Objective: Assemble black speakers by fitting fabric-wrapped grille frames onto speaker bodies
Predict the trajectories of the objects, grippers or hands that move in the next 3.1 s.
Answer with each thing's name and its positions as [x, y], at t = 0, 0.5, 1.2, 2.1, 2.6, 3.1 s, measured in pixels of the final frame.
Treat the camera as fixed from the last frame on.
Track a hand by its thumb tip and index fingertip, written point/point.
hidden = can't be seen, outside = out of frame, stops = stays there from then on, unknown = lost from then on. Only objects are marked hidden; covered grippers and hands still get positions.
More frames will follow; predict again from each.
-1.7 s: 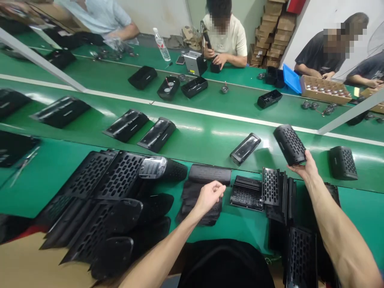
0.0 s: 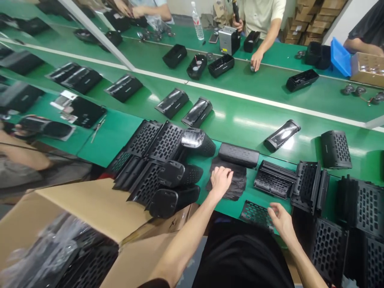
black perforated grille frame: [257, 216] [256, 217] [257, 218] [265, 217] [266, 211] [267, 210]
black fabric sheet: [229, 180] [244, 197] [256, 218] [263, 216] [263, 211] [264, 210]
left hand: [231, 173]/[231, 173] [244, 196]/[245, 199] [243, 208]/[242, 206] [253, 200]/[251, 197] [248, 198]/[250, 187] [247, 198]/[250, 184]
right hand: [269, 208]/[269, 207] [251, 194]/[249, 197] [273, 216]/[274, 214] [285, 211]/[283, 207] [287, 210]/[285, 203] [289, 212]/[288, 203]

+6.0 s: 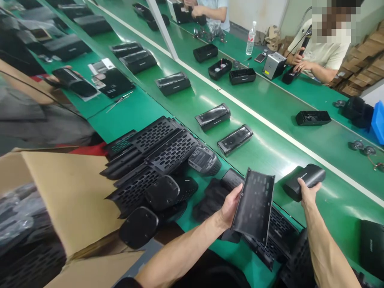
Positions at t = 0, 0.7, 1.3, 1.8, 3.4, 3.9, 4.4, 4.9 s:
black speaker body: hidden [311, 255] [290, 269] [305, 281] outside [299, 256] [287, 256] [291, 234]
black perforated grille frame: [254, 206] [267, 233] [263, 254] hidden hidden hidden [290, 255] [295, 231]
black fabric sheet: [254, 206] [268, 229] hidden hidden hidden hidden hidden hidden
left hand: [242, 183]/[265, 195] [259, 218]/[281, 215] [262, 245]/[287, 217] [275, 279]/[298, 214] outside/[271, 210] unknown

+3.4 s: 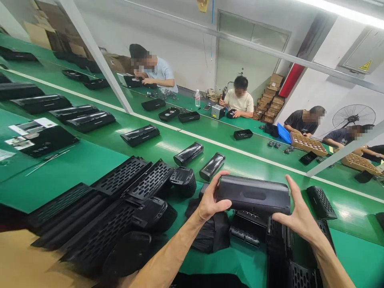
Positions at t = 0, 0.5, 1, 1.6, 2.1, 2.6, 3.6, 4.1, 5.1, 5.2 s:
black speaker body: [253, 195] [255, 196] [253, 205] [254, 193] [265, 176] [271, 182] stops
black perforated grille frame: hidden hidden [253, 204] [253, 192] [267, 176] [271, 181] stops
black perforated grille frame: [245, 235] [245, 235] [245, 235] [245, 235] [245, 235] [245, 235] [245, 235] [245, 235] [242, 255] [241, 254]
black fabric sheet: hidden hidden hidden [214, 219] [214, 221] [219, 221] [241, 245] [245, 255] [244, 254] [243, 253]
right hand: [268, 209]/[280, 177] [273, 208]/[279, 186] [270, 197]/[270, 192] [269, 191]/[267, 190] [269, 180]/[267, 181] [250, 229]/[257, 236] [256, 274]/[259, 275] [254, 269]/[254, 271] [256, 258]/[257, 263] [256, 256]/[257, 263]

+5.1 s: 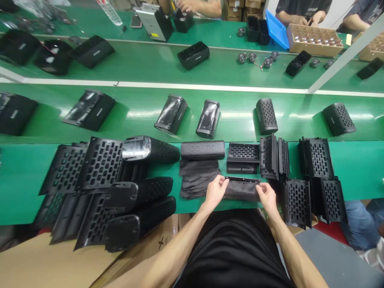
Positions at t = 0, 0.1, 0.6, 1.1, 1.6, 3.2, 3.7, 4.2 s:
black speaker body: [208, 118] [208, 118] [208, 118] [208, 118] [208, 118] [242, 100] [263, 142] [244, 154]
black perforated grille frame: [242, 188] [241, 189] [239, 187] [237, 186] [236, 186] [192, 158] [206, 163] [211, 169]
black fabric sheet: [242, 190] [240, 191] [238, 190] [237, 188] [235, 188] [158, 157] [172, 171] hidden
left hand: [228, 181]/[225, 184] [227, 181]/[224, 182] [226, 179]/[221, 178] [224, 177]/[221, 176] [219, 180]/[219, 174] [175, 153]/[205, 146] [190, 166]/[218, 154] [201, 170]/[219, 147]
right hand: [256, 186]/[258, 187] [256, 185]/[258, 188] [255, 180]/[259, 186] [257, 179]/[260, 183] [256, 179]/[259, 181] [237, 97]/[239, 98] [257, 134]/[252, 123] [222, 161]/[230, 121]

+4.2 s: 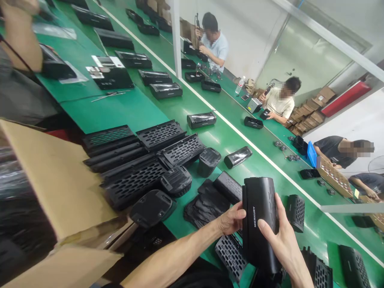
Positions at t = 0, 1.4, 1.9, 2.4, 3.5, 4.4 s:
black speaker body: [262, 222] [275, 202] [289, 216] hidden [266, 219] [259, 209]
black perforated grille frame: [245, 218] hidden hidden hidden hidden [259, 208]
left hand: [245, 214]/[257, 204] [263, 201]/[269, 184] [263, 208]/[278, 165] unknown
right hand: [261, 219]/[276, 194] [269, 230]/[307, 222] [290, 244]/[314, 227] unknown

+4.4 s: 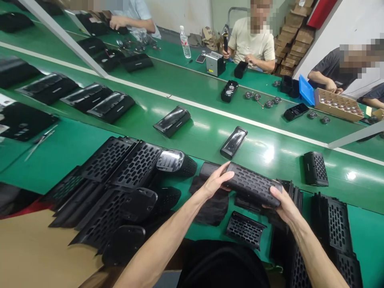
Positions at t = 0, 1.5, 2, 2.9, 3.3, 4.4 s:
black speaker body: [252, 186] [285, 165] stops
black perforated grille frame: [252, 183] [287, 165] stops
black perforated grille frame: [245, 230] [247, 229] [244, 228] [248, 234] [247, 232] [248, 218]
black fabric sheet: [211, 205] [247, 232] [245, 231] [250, 242] [250, 238] [251, 221]
left hand: [233, 171]/[231, 161] [231, 222]/[230, 219] [230, 223]/[229, 221] [228, 220]/[222, 220] [227, 221]/[222, 218] [227, 205]/[223, 205]
right hand: [272, 186]/[271, 181] [259, 231]/[261, 232] [257, 235]/[259, 229] [268, 234]/[269, 233] [269, 232]/[269, 231] [273, 220]/[270, 220]

